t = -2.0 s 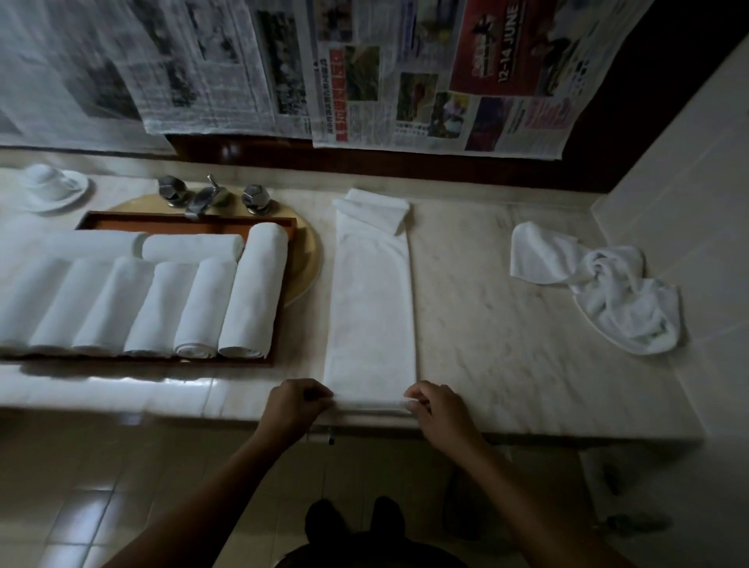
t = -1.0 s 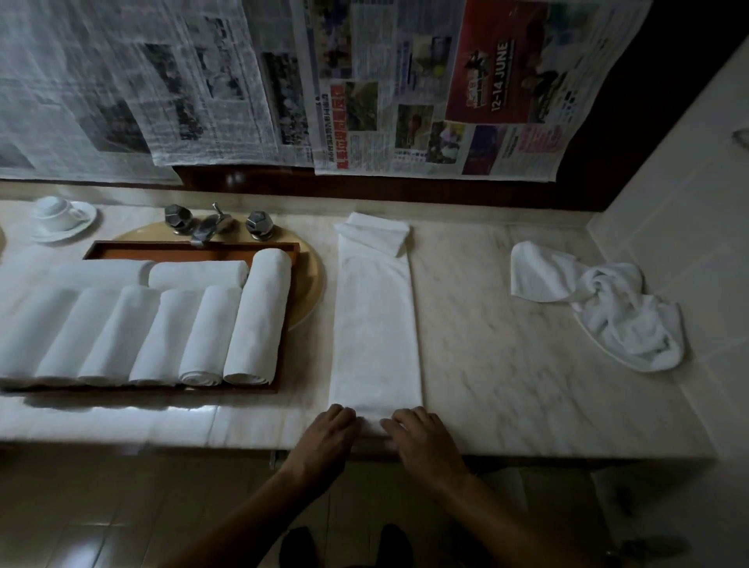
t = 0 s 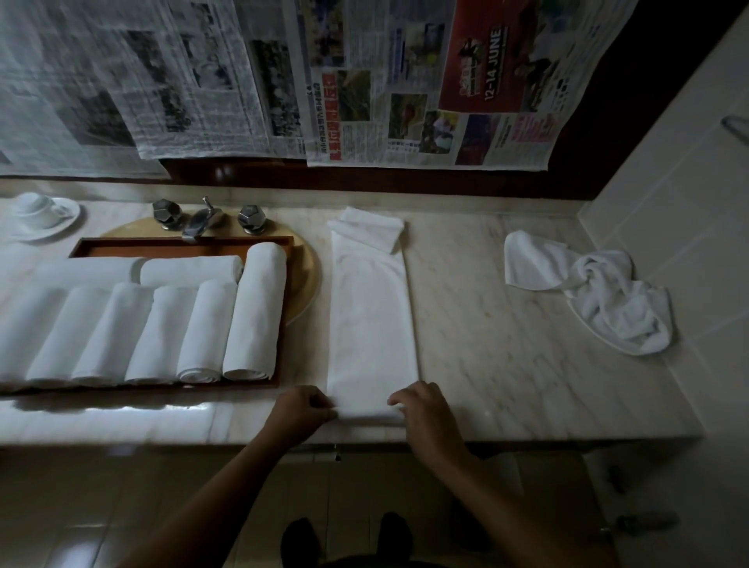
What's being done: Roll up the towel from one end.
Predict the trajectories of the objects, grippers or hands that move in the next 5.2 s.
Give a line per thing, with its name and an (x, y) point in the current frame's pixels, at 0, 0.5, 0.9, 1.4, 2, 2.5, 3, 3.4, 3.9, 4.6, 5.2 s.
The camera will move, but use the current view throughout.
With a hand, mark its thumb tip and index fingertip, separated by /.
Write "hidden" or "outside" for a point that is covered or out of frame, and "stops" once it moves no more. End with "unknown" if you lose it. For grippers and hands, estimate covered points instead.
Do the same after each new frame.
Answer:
white towel: (371, 326) (372, 326) (372, 325) (373, 336) (374, 335) (374, 335) (373, 333) (376, 339) (375, 337) (375, 332) (376, 343)
left hand: (336, 413)/(330, 409) (362, 459)/(370, 414) (341, 459)/(363, 405) (341, 428)/(346, 424) (351, 436)/(350, 421) (347, 415)/(347, 416) (358, 432)/(365, 400) (326, 453)/(345, 419) (342, 412)/(340, 413) (338, 463)/(353, 392) (343, 438)/(345, 424)
right hand: (410, 412)/(390, 405) (391, 435)/(381, 408) (398, 433)/(384, 410) (400, 419)/(395, 417) (397, 459)/(377, 426) (395, 416)/(375, 404) (393, 439)/(377, 420) (400, 441)/(387, 422) (396, 429)/(380, 413) (394, 434)/(379, 394) (392, 425)/(385, 421)

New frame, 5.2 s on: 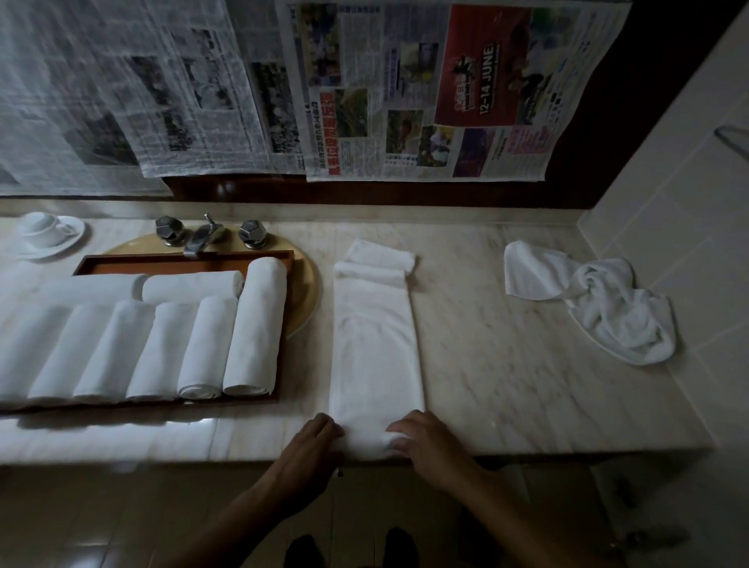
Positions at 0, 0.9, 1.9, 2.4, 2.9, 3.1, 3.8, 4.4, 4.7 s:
left hand: (344, 454)/(346, 439) (348, 456)/(362, 407) (361, 431)/(359, 428) (360, 455)/(367, 405) (373, 446)/(374, 416) (373, 438)/(370, 415) (366, 432)/(364, 410) (361, 439)/(349, 418) (352, 412)/(343, 409)
right hand: (394, 440)/(386, 436) (390, 451)/(381, 414) (404, 476)/(385, 446) (398, 465)/(391, 420) (382, 397)/(368, 377) (362, 358)/(348, 336) (351, 310)/(351, 295) (420, 449)/(406, 414) (411, 415)/(411, 398)

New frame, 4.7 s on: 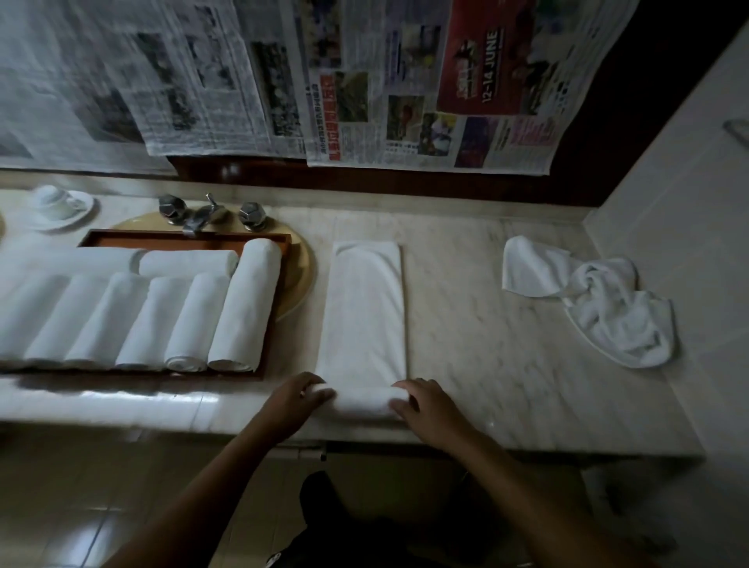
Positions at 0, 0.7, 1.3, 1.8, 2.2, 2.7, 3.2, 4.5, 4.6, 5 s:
white towel: (364, 343) (364, 332) (367, 345) (374, 353) (375, 347) (373, 349) (374, 347) (380, 374) stops
left hand: (333, 394)/(325, 391) (344, 417)/(353, 371) (339, 423)/(349, 391) (353, 409)/(341, 394) (367, 423)/(363, 374) (349, 399)/(337, 383) (346, 378)/(336, 377) (371, 408)/(372, 387) stops
right hand: (391, 401)/(394, 385) (375, 412)/(373, 376) (380, 421)/(385, 383) (400, 414)/(387, 392) (396, 426)/(384, 389) (403, 423)/(386, 380) (393, 436)/(370, 385) (392, 356)/(400, 335) (393, 337)/(401, 316) (390, 369)/(393, 353)

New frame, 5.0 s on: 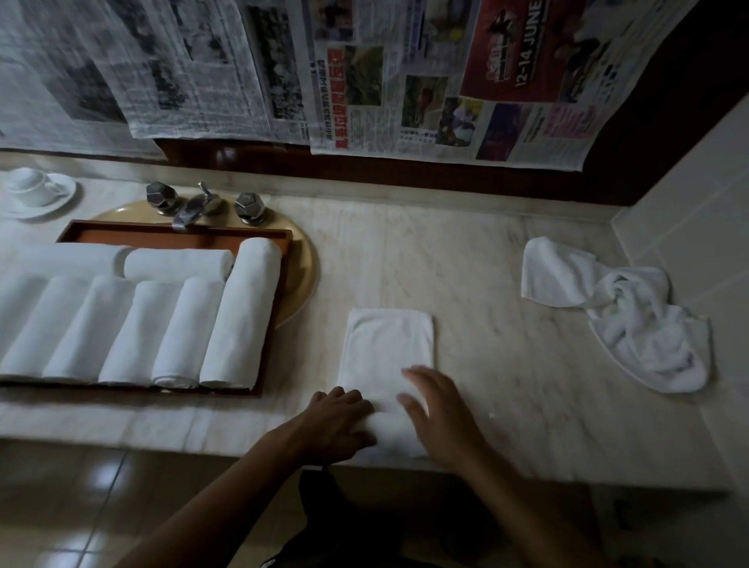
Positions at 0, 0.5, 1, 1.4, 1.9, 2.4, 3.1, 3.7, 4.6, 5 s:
white towel: (387, 392) (384, 404) (385, 391) (383, 383) (378, 417) (378, 417) (375, 390) (373, 373) (345, 415) (276, 416)
left hand: (377, 432)/(380, 403) (368, 431)/(355, 423) (366, 419)/(347, 392) (377, 443)/(374, 386) (363, 473)/(357, 405) (369, 449)/(359, 431) (370, 451)/(360, 404) (360, 401)/(361, 361) (330, 412)/(322, 380) (215, 418)/(229, 381)
right hand: (400, 394)/(403, 372) (400, 471)/(394, 417) (405, 480)/(385, 424) (386, 453)/(390, 393) (394, 471)/(395, 416) (392, 446)/(393, 413) (395, 436)/(378, 384) (395, 422)/(371, 364) (338, 454)/(359, 379) (289, 411)/(297, 402)

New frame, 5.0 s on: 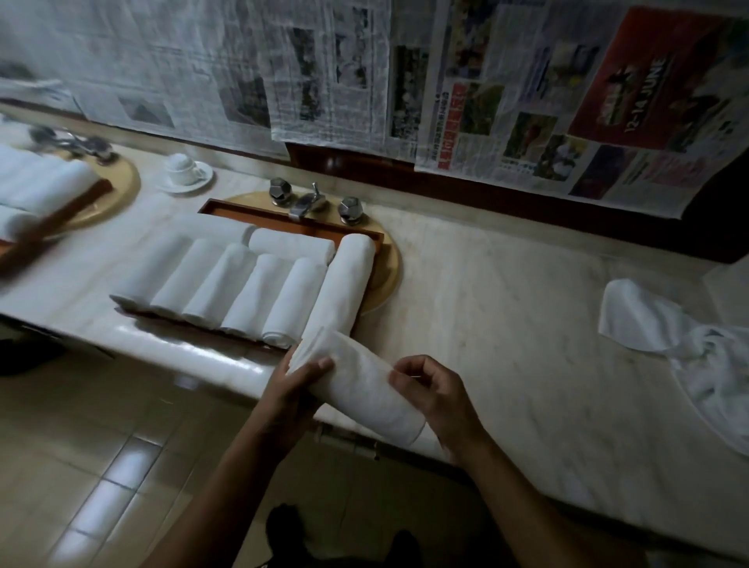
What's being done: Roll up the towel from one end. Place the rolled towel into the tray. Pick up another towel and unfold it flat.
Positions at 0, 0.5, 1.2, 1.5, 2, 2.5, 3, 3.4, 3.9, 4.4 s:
white towel: (360, 384) (235, 335) (217, 205) (231, 205) (240, 216) (234, 212) stops
wooden tray of rolled towels: (252, 279) (252, 279) (252, 279) (252, 279) (252, 279) (252, 279) (240, 267) (232, 274) (233, 282) (233, 282)
left hand: (331, 363)/(336, 340) (192, 304)/(215, 301) (109, 231)/(117, 235) (122, 244)/(121, 242) (169, 191)/(168, 191) (176, 190)/(184, 190) (144, 248)/(158, 254) (134, 244)/(153, 261) (171, 275)/(174, 257) (378, 305)/(387, 290)
right hand: (390, 372)/(393, 369) (186, 373)/(221, 301) (194, 214)/(210, 184) (214, 197)/(233, 187) (248, 202)/(262, 192) (249, 211)/(264, 194) (342, 296)/(362, 309) (320, 319)/(336, 339) (334, 367)/(348, 362) (489, 420)/(501, 405)

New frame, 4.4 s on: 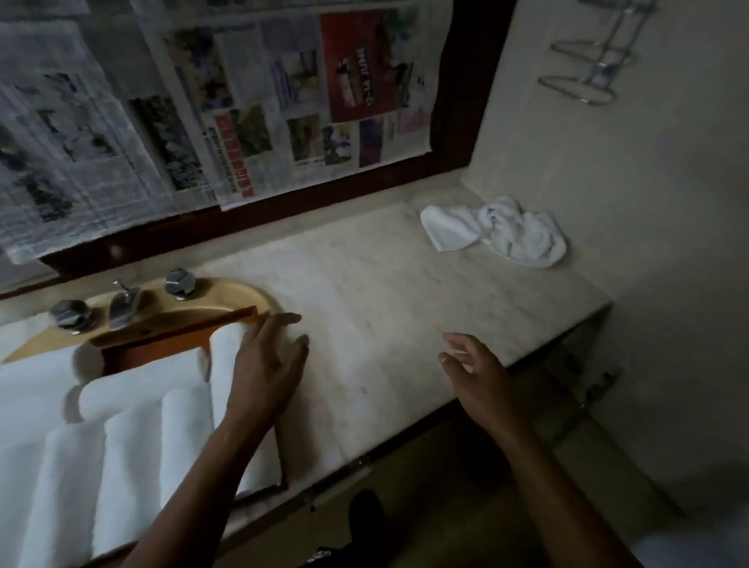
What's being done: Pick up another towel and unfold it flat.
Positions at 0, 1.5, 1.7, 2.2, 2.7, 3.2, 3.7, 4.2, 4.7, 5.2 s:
white towel: (497, 230) (503, 204) (499, 235) (501, 374) (446, 409) (396, 427) (412, 439) (429, 390) (387, 313) (366, 303)
left hand: (304, 338)/(301, 320) (504, 222)/(488, 189) (511, 244)/(498, 227) (482, 258)/(496, 279) (378, 306)/(384, 324) (301, 381)/(316, 389) (310, 422)/(309, 426) (338, 359)/(332, 365) (285, 221)/(282, 225) (280, 237)/(264, 238)
right hand: (442, 354)/(441, 338) (532, 201)/(518, 195) (530, 215)/(517, 212) (521, 319)/(511, 301) (474, 338)/(481, 338) (501, 327)/(510, 340) (501, 347)/(501, 350) (486, 300)/(489, 301) (414, 198)/(410, 199) (376, 216)/(376, 201)

